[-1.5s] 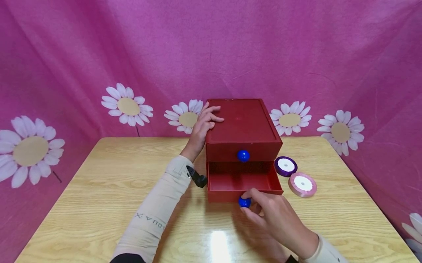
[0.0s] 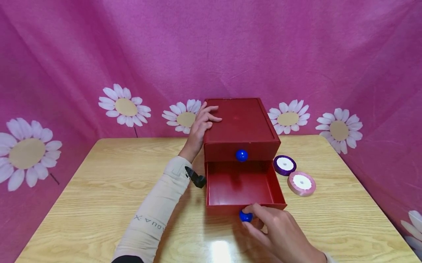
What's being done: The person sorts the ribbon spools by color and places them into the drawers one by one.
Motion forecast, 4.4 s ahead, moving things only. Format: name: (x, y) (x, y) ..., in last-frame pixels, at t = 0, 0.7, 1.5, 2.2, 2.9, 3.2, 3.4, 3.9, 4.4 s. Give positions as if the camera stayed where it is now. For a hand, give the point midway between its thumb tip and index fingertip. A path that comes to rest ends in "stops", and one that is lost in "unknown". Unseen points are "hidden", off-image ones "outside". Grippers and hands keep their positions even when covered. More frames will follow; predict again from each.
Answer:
right hand: (243, 220) (244, 224) (262, 216) (290, 192) (295, 178) (296, 176) (295, 177) stops

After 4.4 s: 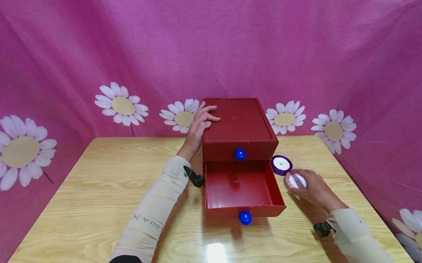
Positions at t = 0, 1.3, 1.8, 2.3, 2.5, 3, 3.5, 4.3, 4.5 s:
pink ribbon spool: (297, 182) (298, 189) (297, 186) (297, 181) (296, 179) (293, 175) (274, 176) (252, 181) (248, 182)
right hand: (288, 178) (287, 187) (288, 183) (288, 177) (287, 176) (284, 172) (265, 174) (243, 181) (240, 182)

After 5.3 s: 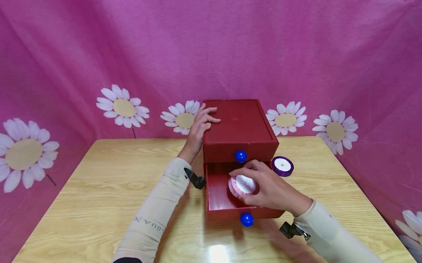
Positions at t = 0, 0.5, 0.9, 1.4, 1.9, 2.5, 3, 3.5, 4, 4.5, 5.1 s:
right hand: (237, 184) (236, 186) (236, 188) (234, 188) (234, 185) (243, 184) (251, 192) (251, 214) (244, 226) (242, 223) (243, 212)

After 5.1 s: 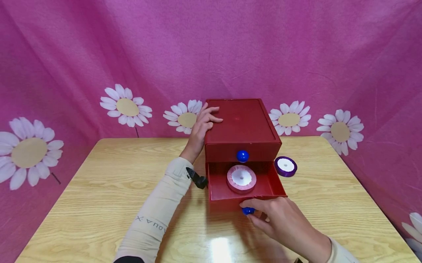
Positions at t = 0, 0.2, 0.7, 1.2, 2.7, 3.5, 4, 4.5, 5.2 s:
red middle drawer with blue knob: (245, 188) (245, 186) (245, 186) (244, 182) (240, 174) (240, 171) stops
right hand: (245, 212) (244, 209) (244, 207) (243, 199) (239, 179) (239, 173) (239, 174) (239, 174) (243, 177)

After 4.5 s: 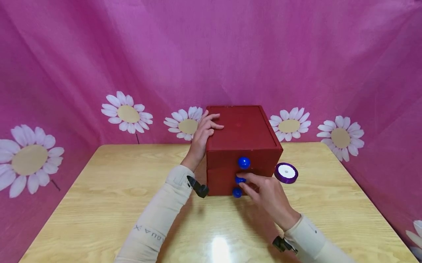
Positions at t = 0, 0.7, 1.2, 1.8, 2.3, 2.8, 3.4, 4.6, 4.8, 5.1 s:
red bottom drawer with blue knob: (237, 190) (237, 190) (237, 190) (237, 189) (237, 190) (238, 192) (239, 196) (239, 201) stops
right hand: (240, 180) (244, 183) (237, 192) (236, 193) (236, 193) (237, 198) (237, 204) (239, 217) (240, 219) (240, 222)

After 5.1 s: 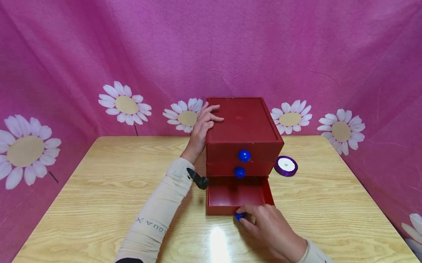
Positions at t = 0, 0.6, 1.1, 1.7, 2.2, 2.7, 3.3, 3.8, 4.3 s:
red bottom drawer with blue knob: (239, 197) (239, 201) (240, 204) stops
right hand: (240, 215) (238, 223) (239, 230) (239, 233) (240, 234) (256, 217) (274, 196) (279, 181) (282, 168)

